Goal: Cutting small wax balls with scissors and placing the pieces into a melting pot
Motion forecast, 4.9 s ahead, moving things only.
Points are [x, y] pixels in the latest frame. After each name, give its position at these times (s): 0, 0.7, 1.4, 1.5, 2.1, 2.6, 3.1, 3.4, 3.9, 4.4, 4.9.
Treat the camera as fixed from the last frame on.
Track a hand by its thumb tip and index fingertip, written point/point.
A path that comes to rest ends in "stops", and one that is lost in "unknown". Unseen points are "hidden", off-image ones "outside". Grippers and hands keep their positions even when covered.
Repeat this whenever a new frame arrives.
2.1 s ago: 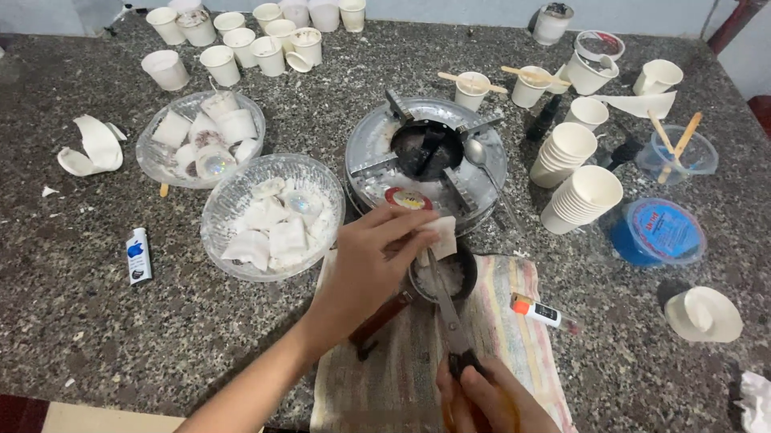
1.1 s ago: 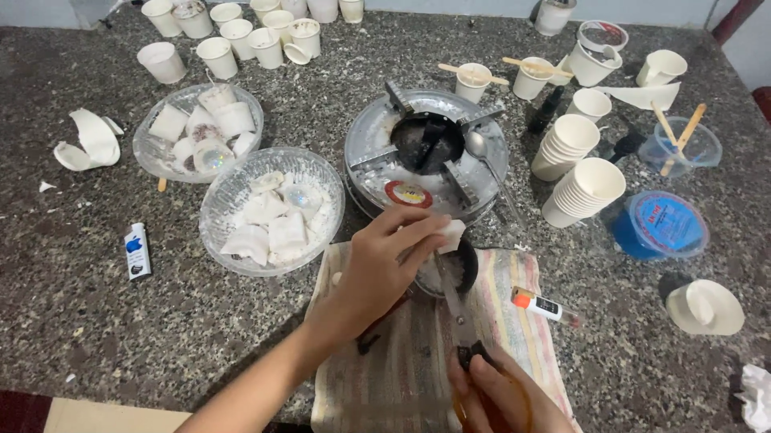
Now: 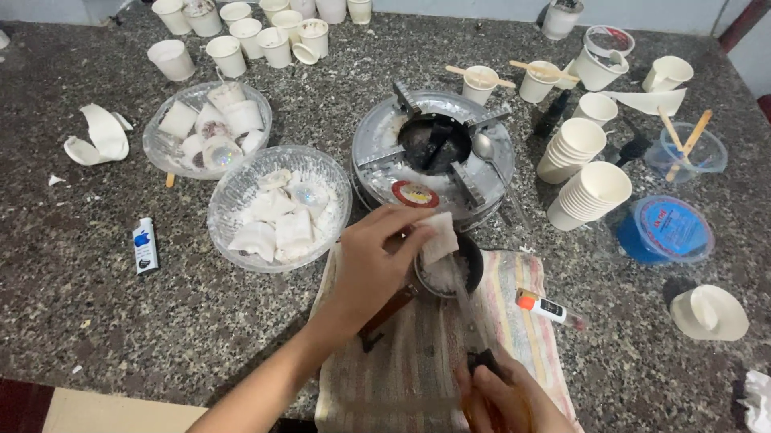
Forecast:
white wax chunk: [436, 237] [448, 260] [444, 263] [444, 263] [439, 259] [432, 256] [430, 255] [426, 247] [437, 247] [431, 251] [431, 253]
orange-handled scissors: [477, 343] [477, 332] [473, 330] [474, 330] [467, 329] [463, 331] [463, 329] [466, 330] [464, 327] [460, 327] [457, 329]
left hand: [432, 233]/[433, 212] [446, 265]/[442, 241] [449, 273]/[445, 244] [446, 273]/[444, 243] [440, 265]/[438, 234] [430, 261]/[433, 233] [431, 260]/[429, 231] [432, 254]/[425, 217] [443, 255]/[434, 232] [438, 259]/[435, 233] [436, 260]/[435, 234]
right hand: [465, 384]/[486, 356] [465, 354]/[449, 365] [444, 351]/[460, 360] [447, 349]/[465, 359] [439, 336]/[453, 359] [444, 346]/[446, 362] [437, 338]/[445, 365] [443, 347]/[446, 367] [438, 345]/[450, 336] [435, 330]/[448, 394] [435, 332]/[448, 405]

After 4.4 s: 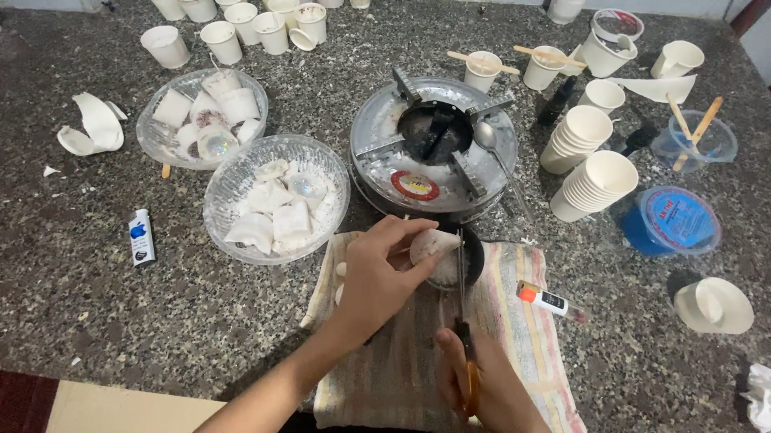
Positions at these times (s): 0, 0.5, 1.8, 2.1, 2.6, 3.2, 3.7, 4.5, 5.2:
left hand: [441, 254]/[438, 228] [439, 255]/[438, 229] [443, 251]/[434, 229] [437, 247]/[427, 226] [448, 260]/[440, 235] [443, 256]/[436, 235] [430, 241]/[422, 218] [447, 262]/[441, 226] [439, 256]/[438, 224]
right hand: [437, 327]/[450, 391] [436, 329]/[449, 402] [434, 323]/[454, 410] [439, 322]/[462, 407] [438, 319]/[453, 385] [434, 318]/[455, 394] [439, 336]/[438, 369] [438, 318]/[440, 295] [442, 319]/[453, 396]

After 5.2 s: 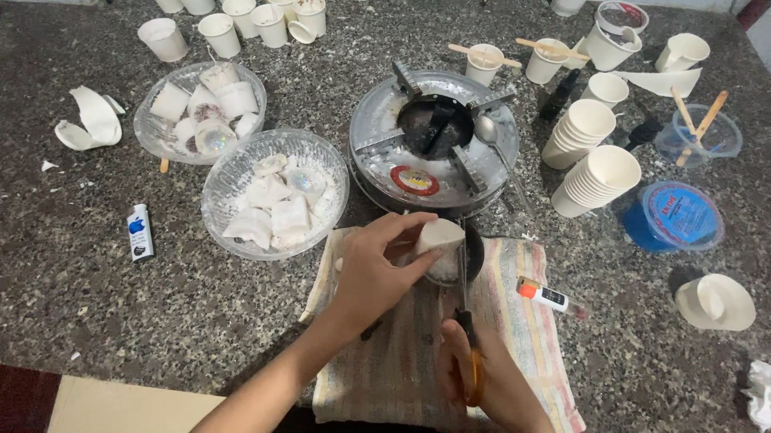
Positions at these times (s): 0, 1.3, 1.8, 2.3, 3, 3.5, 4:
white wax chunk: [440, 237] [433, 228] [435, 223] [440, 228] [444, 231] [442, 231] [338, 178]
orange-handled scissors: [464, 315] [467, 315] [468, 329] [472, 332] [475, 335] [478, 333] [492, 332]
left hand: [440, 253]/[438, 220] [436, 241]/[437, 206] [440, 234]/[443, 204] [436, 219]/[451, 204] [450, 223]/[455, 206] [451, 235]/[423, 216] [350, 200]/[334, 175]
right hand: [442, 316]/[453, 393] [435, 328]/[449, 343] [448, 348]/[460, 382] [460, 354]/[463, 387] [467, 352]/[458, 371] [459, 356]/[471, 372] [462, 346]/[472, 357]

